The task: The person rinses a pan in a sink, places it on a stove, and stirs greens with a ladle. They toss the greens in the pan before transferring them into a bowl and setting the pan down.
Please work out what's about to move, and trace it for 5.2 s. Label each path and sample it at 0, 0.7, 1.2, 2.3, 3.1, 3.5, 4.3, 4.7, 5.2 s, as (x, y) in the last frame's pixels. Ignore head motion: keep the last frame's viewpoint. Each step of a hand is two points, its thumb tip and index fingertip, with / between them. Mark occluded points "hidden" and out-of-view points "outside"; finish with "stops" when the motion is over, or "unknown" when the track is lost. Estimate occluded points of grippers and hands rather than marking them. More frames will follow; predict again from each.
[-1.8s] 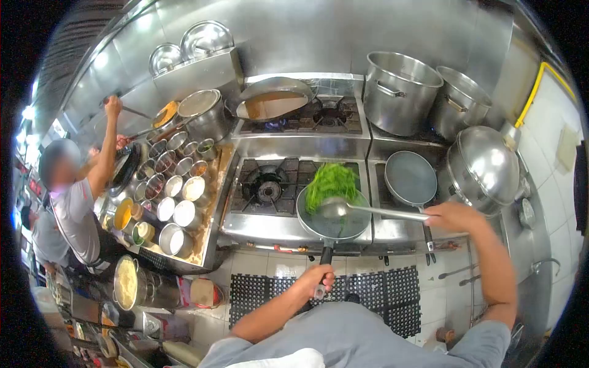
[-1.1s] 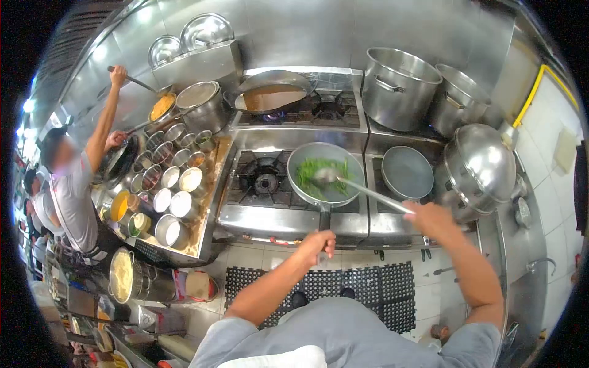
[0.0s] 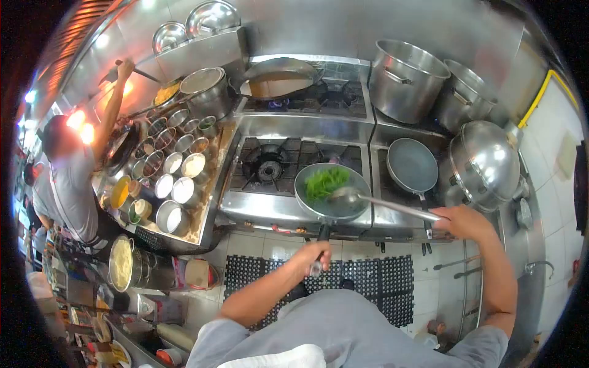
gray frying pan with black handle: (332, 192) (330, 179) stops
long steel ladle: (388, 204) (374, 187) (367, 190) (366, 196) (370, 194) (369, 218) (367, 196) (360, 201) (366, 191)
stir-fried greens: (327, 182) (326, 150) (329, 182) (328, 189) (337, 189) (328, 182) (330, 183) (327, 191) (328, 187)
right hand: (435, 223)/(435, 212) (412, 221)/(413, 206) (393, 222)/(394, 211) (397, 226)/(399, 215) (390, 228)/(395, 217) (408, 246)/(409, 235) (385, 232)/(389, 225) (381, 236)/(385, 227) (386, 221)/(391, 210)

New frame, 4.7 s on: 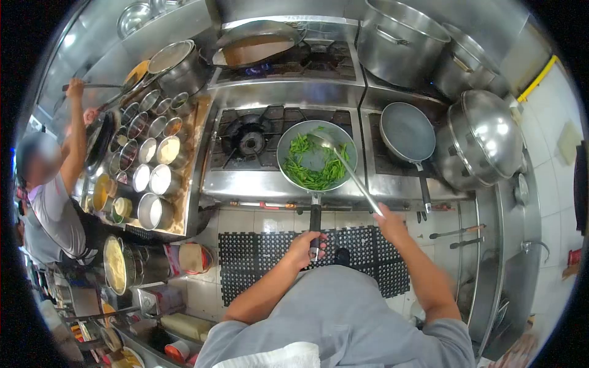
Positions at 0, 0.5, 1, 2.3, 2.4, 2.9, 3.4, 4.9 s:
gray frying pan with black handle: (318, 156) (318, 155) (321, 151) (318, 144) (320, 156) (322, 163) (324, 166) (319, 152)
long steel ladle: (353, 176) (360, 164) (364, 180) (369, 165) (372, 170) (380, 173) (387, 181) (344, 180)
stir-fried greens: (316, 166) (317, 161) (312, 162) (314, 135) (317, 122) (315, 129) (320, 142) (320, 148)
left hand: (318, 230)/(321, 232) (317, 231)/(320, 233) (321, 216)/(318, 223) (332, 212)/(324, 222) (331, 236)/(325, 246) (325, 235)/(318, 245) (321, 229)/(314, 238) (317, 219)/(324, 222)
right hand: (379, 215)/(382, 203) (384, 198)/(388, 186) (403, 217)/(404, 203) (413, 203)/(414, 189) (411, 201)/(411, 186) (430, 204)/(429, 188) (436, 198)/(432, 182) (379, 218)/(380, 203)

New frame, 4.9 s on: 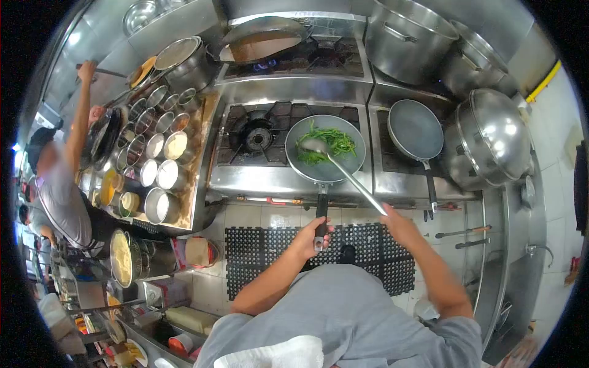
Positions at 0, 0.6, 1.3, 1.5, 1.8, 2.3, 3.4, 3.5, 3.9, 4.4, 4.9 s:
gray frying pan with black handle: (325, 149) (325, 149) (326, 150) (326, 149) (325, 149) (321, 149) (329, 149) (332, 169) (330, 168) (322, 160) (326, 153)
long steel ladle: (350, 178) (369, 161) (363, 181) (366, 188) (364, 198) (350, 184) (378, 164) (390, 178) (393, 181) (394, 182) (380, 182)
stir-fried greens: (327, 144) (327, 154) (327, 156) (327, 154) (322, 151) (322, 156) (329, 122) (328, 148) (325, 133) (318, 154) (320, 146)
left hand: (322, 216)/(329, 219) (321, 222)/(327, 225) (323, 224)/(331, 228) (321, 223)/(326, 225) (321, 222)/(326, 225) (321, 217)/(323, 218) (333, 231)/(329, 238) (330, 242)/(324, 248) (325, 239)/(320, 246) (323, 223)/(317, 230) (327, 218)/(323, 220)
right hand: (384, 216)/(385, 201) (396, 202)/(398, 189) (384, 221)/(389, 209) (392, 229)/(394, 215) (392, 236)/(396, 224) (378, 220)/(384, 208) (418, 201)/(419, 181) (436, 207)/(435, 187) (437, 214)/(434, 194) (441, 208)/(436, 191) (415, 228)/(417, 213)

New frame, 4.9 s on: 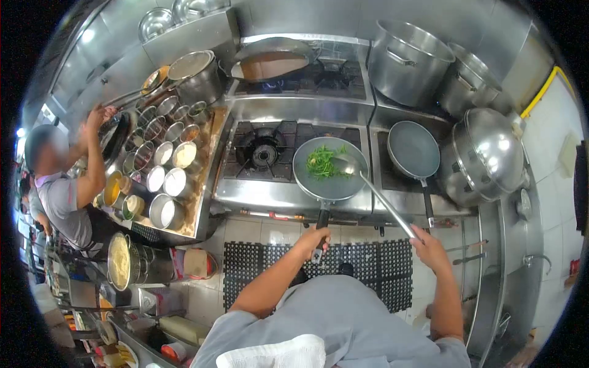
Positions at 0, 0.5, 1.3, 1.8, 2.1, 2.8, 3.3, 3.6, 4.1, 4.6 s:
gray frying pan with black handle: (330, 169) (332, 166) (331, 169) (336, 164) (342, 168) (333, 149) (334, 163) (330, 155) stops
long steel ladle: (380, 196) (389, 190) (388, 188) (386, 186) (383, 179) (376, 170) (382, 178) (381, 174) (378, 179) (357, 172)
stir-fried greens: (325, 162) (334, 163) (329, 151) (340, 164) (344, 135) (332, 141) (331, 138) (324, 148) stops
left hand: (330, 230)/(326, 231) (335, 211)/(325, 217) (327, 223)/(321, 229) (337, 211)/(328, 217) (340, 237)/(331, 242) (341, 217)/(334, 225) (336, 236)/(330, 244) (338, 217)/(332, 222) (335, 209)/(333, 215) (318, 214)/(333, 221)
right hand: (413, 238)/(414, 225) (436, 204)/(427, 190) (429, 203)/(422, 189) (432, 198)/(425, 184) (427, 205)/(425, 187) (412, 208)/(412, 190) (420, 210)/(417, 191) (420, 205)/(418, 193) (402, 223)/(404, 210) (377, 208)/(380, 199)

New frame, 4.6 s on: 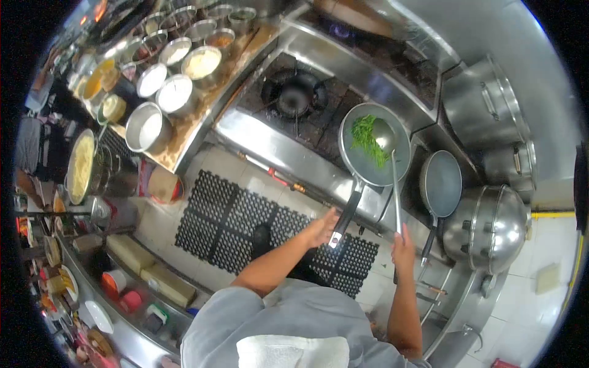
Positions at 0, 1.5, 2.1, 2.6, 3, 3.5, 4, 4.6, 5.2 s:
gray frying pan with black handle: (375, 144) (375, 144) (372, 147) (336, 216) (296, 298) (274, 322) (278, 314) (254, 294) (126, 346)
long steel ladle: (396, 184) (386, 192) (406, 192) (413, 229) (378, 298) (347, 313) (322, 303) (308, 327) (142, 346)
stir-fried greens: (369, 138) (369, 138) (361, 147) (334, 250) (307, 336) (277, 358) (284, 341) (249, 311) outside
left hand: (333, 206)/(344, 219) (297, 182)/(302, 185) (359, 213)/(356, 217) (372, 284)/(370, 292) (333, 342)/(332, 349) (323, 352)/(321, 356) (339, 336)/(329, 335) (304, 312)/(307, 313) outside
right hand: (397, 233)/(402, 224) (386, 235)/(392, 225) (418, 232)/(420, 221) (462, 237)/(454, 225) (429, 294)/(425, 281) (396, 312)/(391, 304) (348, 313)/(339, 300) (323, 320)/(321, 327) (168, 343)/(169, 350)

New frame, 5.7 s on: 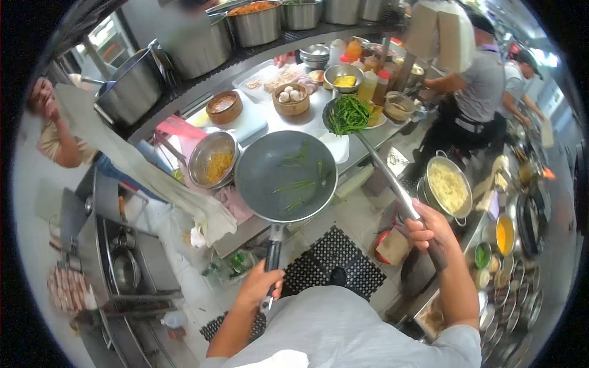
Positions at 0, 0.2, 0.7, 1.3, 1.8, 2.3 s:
gray frying pan with black handle: (286, 176) (278, 180) (276, 187) (279, 155) (274, 126) (284, 108)
long steel ladle: (385, 170) (382, 157) (362, 174) (378, 159) (363, 151) (343, 158)
stir-fried greens: (349, 115) (345, 120) (329, 153) (330, 143) stops
left hand: (284, 272)/(279, 268) (295, 285)/(288, 283) (311, 280)/(305, 282) (310, 243)/(305, 246) (289, 213)/(285, 214) (280, 192)/(275, 192)
right hand: (419, 198)/(402, 199) (410, 181)/(401, 178) (387, 210)/(387, 193) (398, 194)/(394, 183) (392, 202)/(392, 185) (383, 201)/(381, 183)

